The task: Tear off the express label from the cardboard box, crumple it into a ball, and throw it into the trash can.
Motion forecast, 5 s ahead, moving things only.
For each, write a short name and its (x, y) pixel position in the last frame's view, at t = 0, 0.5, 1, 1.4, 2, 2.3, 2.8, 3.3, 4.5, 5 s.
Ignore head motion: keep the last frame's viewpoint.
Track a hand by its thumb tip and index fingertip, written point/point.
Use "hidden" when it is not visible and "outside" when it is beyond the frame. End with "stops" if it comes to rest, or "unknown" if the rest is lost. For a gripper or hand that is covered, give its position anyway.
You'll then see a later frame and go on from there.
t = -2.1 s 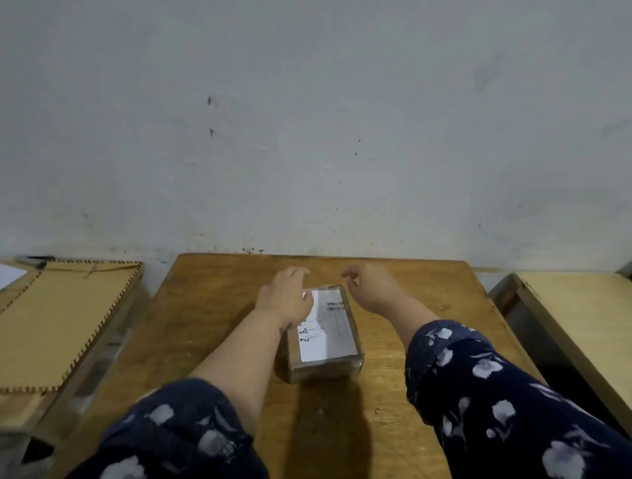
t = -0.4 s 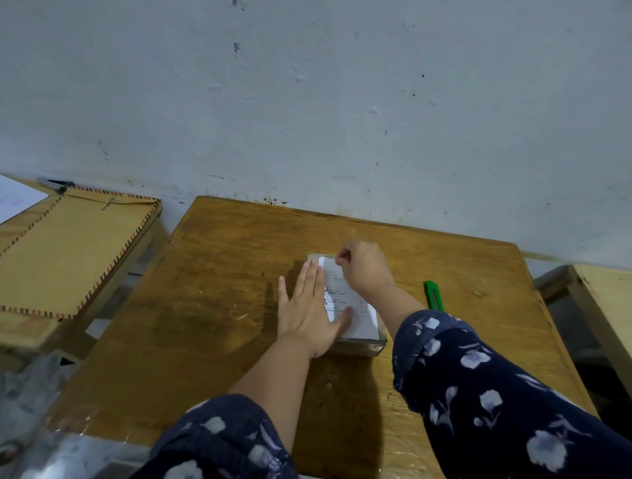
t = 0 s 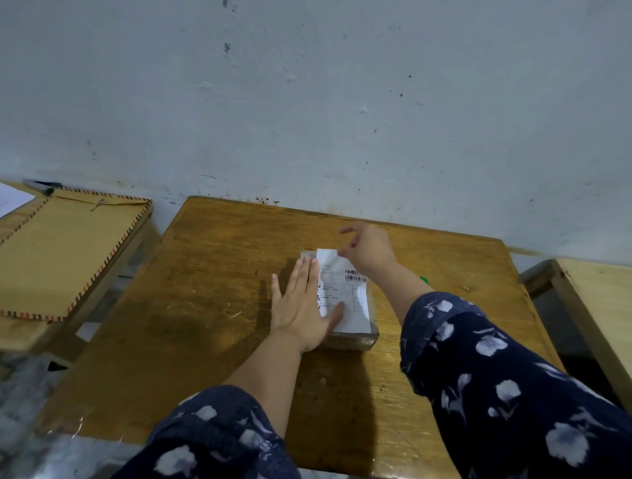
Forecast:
white shipping label: (344, 292) (343, 299) (344, 300) (352, 305) (348, 298) (351, 297) (365, 298) (395, 293) outside outside
left hand: (345, 297)/(312, 254) (343, 297)/(311, 256) (342, 298)/(313, 258) (334, 313)/(310, 268) (341, 328)/(315, 273) (336, 324)/(319, 272) (336, 323)/(321, 273) (336, 323)/(321, 273) (611, 471)/(573, 451) outside
right hand: (341, 248)/(338, 238) (341, 270)/(343, 263) (352, 274)/(352, 275) (343, 263)/(349, 268) (341, 263)/(343, 263) (354, 257)/(355, 258) (386, 264)/(388, 273) (433, 273)/(433, 285) (608, 470)/(589, 454) outside

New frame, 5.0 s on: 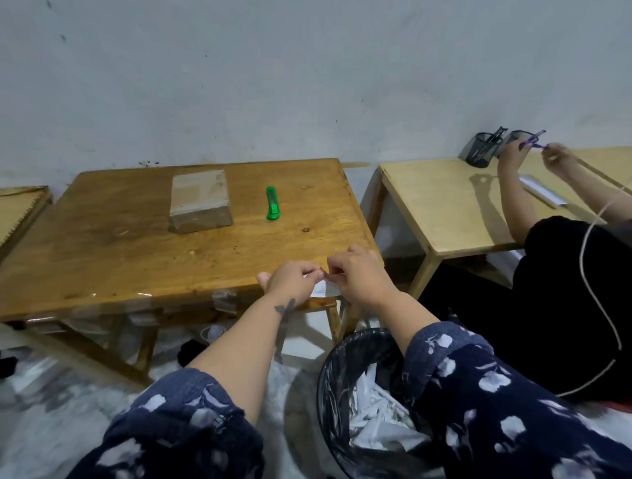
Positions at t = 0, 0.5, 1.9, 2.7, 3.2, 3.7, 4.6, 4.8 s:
white shipping label: (325, 287) (348, 303) (450, 325) (470, 346) (463, 341) (462, 333) (460, 375) (436, 402)
left hand: (321, 266)/(323, 284) (320, 274)/(323, 285) (432, 304)/(422, 301) (431, 318)/(439, 343) (428, 304)/(434, 323) (416, 306)/(428, 316) (448, 367)/(437, 350) (427, 390)/(414, 370)
right hand: (330, 273)/(336, 279) (359, 277)/(360, 284) (431, 304)/(433, 306) (440, 324)/(443, 326) (441, 316)/(451, 324) (448, 318)/(451, 317) (447, 365)/(451, 369) (439, 397)/(440, 381)

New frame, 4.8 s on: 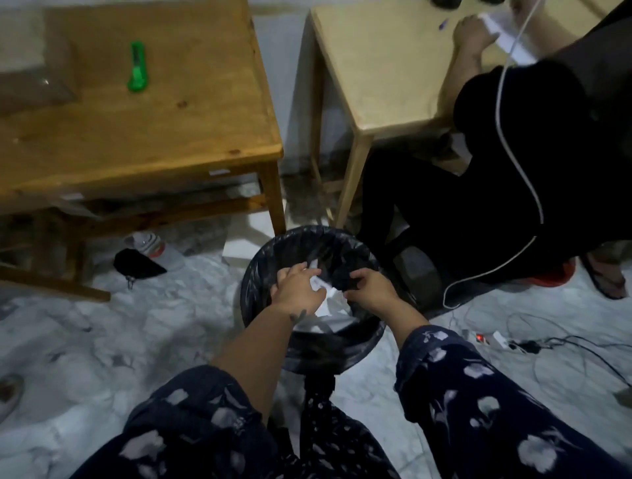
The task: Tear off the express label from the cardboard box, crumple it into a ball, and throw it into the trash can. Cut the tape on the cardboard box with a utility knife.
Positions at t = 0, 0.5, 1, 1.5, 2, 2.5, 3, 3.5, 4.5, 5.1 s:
brown cardboard box: (30, 59) (30, 59) (30, 59) (21, 57) (50, 76) (50, 80) (6, 111) outside stops
white shipping label: (327, 298) (317, 316) hidden hidden hidden hidden hidden hidden hidden hidden
green utility knife: (137, 67) (137, 67) (137, 67) (137, 67) (134, 52) (81, 16) (12, 15) outside outside outside
left hand: (325, 286)/(320, 267) (289, 244)/(291, 234) (90, 95)/(103, 89) outside (14, 17)/outside (11, 22)/outside outside outside outside outside
right hand: (342, 291)/(349, 276) (305, 238)/(305, 238) (122, 84)/(132, 87) (110, 79)/(124, 73) (128, 64)/(145, 57) (67, 27)/(88, 5) outside outside outside outside

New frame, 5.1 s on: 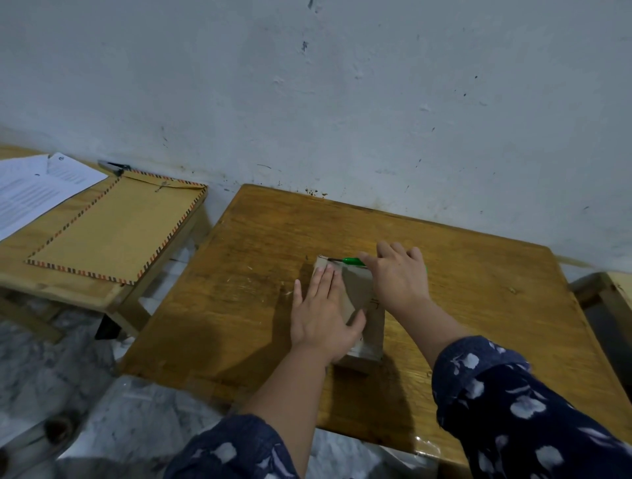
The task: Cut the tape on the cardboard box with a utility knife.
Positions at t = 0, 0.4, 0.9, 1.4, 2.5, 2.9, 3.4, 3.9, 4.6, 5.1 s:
brown cardboard box: (346, 313) (347, 313) (347, 314) (348, 313) (348, 312) (348, 310) (353, 298) stops
green utility knife: (357, 262) (377, 268) (406, 272) (416, 265) (389, 269) (402, 264) (399, 311) (349, 333) (351, 334) (368, 339)
left hand: (362, 304)/(337, 262) (364, 304)/(335, 264) (364, 304)/(336, 264) (363, 303)/(335, 264) (361, 304)/(335, 264) (362, 301)/(336, 263) (339, 340)/(333, 278) (329, 340)/(331, 279) stops
right hand: (378, 266)/(359, 245) (394, 272)/(378, 250) (425, 277)/(404, 255) (428, 263)/(415, 246) (396, 271)/(380, 252) (409, 266)/(400, 250) (407, 312)/(396, 295) (368, 339)/(355, 319) (373, 340)/(356, 318) (388, 347)/(368, 320)

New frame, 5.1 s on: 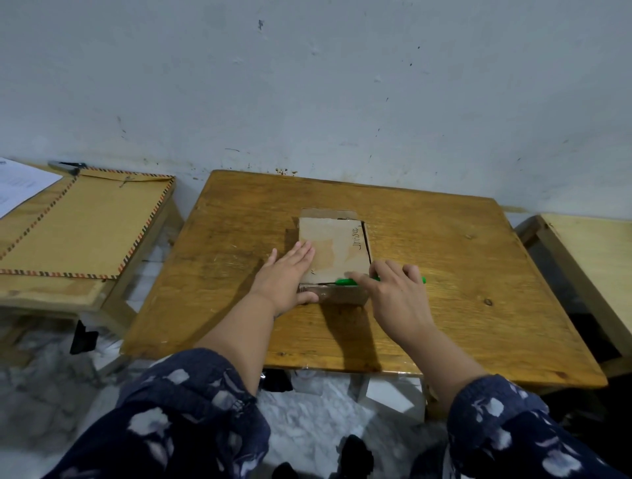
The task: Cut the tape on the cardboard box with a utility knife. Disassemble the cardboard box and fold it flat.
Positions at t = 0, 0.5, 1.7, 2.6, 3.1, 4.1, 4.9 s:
brown cardboard box: (334, 258) (337, 258) (343, 254) (336, 258) (347, 261) (361, 272) (352, 283)
green utility knife: (355, 281) (425, 288) (453, 257) (456, 263) stops
left hand: (318, 293)/(314, 241) (319, 293)/(313, 241) (357, 253)/(335, 224) (353, 254)/(332, 225) (352, 253)/(332, 224) (371, 263)/(365, 230) (315, 281)/(310, 246)
right hand: (372, 290)/(352, 270) (446, 294)/(422, 277) (451, 261)/(460, 258) (365, 279)/(372, 255) (412, 279)/(410, 273) (421, 267)/(419, 254) (401, 262)/(399, 248)

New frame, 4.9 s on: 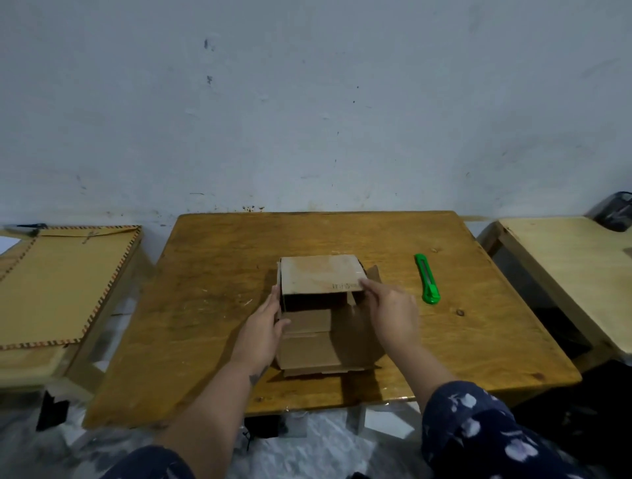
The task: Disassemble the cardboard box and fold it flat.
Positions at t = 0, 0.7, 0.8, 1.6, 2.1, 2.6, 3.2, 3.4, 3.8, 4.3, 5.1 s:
brown cardboard box: (324, 314) (321, 294) (322, 289) (325, 291) (320, 299) (320, 300) (319, 294) (320, 295) (321, 296) (320, 291) (324, 295)
left hand: (287, 317)/(279, 281) (285, 314)/(272, 276) (287, 312)/(273, 275) (276, 309)/(257, 280) (280, 310)/(246, 298) (236, 312)/(238, 284) (265, 287)/(238, 275) (296, 279)/(274, 267) (292, 303)/(268, 279) (290, 302)/(266, 278) (280, 227)/(258, 208)
right hand: (369, 287)/(365, 272) (354, 231)/(355, 204) (354, 223)/(355, 199) (305, 328)/(314, 296) (305, 335)/(314, 299) (306, 334)/(315, 299) (321, 299)/(327, 279) (348, 248)/(356, 231) (363, 239)/(369, 226) (370, 244)/(380, 229) (375, 267)/(387, 252)

